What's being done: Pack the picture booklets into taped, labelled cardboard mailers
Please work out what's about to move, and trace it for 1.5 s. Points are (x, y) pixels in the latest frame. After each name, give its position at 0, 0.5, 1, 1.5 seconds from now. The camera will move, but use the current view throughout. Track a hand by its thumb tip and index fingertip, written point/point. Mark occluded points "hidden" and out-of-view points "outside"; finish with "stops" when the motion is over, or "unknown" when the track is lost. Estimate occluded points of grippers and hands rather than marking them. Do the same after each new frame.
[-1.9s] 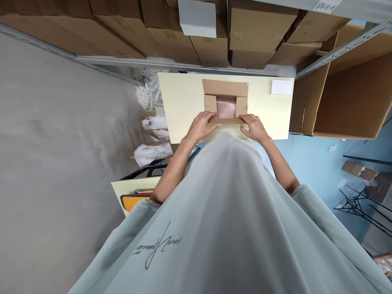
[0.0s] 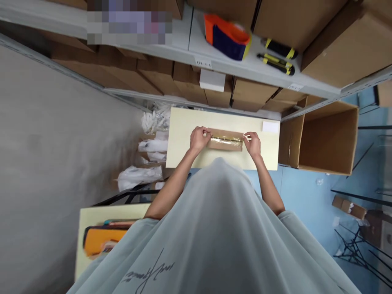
orange and blue tape dispenser: (228, 38) (224, 32) (226, 47) (226, 133)
left hand: (210, 134)/(210, 133) (224, 55)/(230, 52) (208, 92)/(210, 87) (218, 150)/(218, 147)
right hand: (244, 136)/(243, 136) (221, 38)/(227, 37) (219, 63)/(227, 59) (220, 143)/(217, 140)

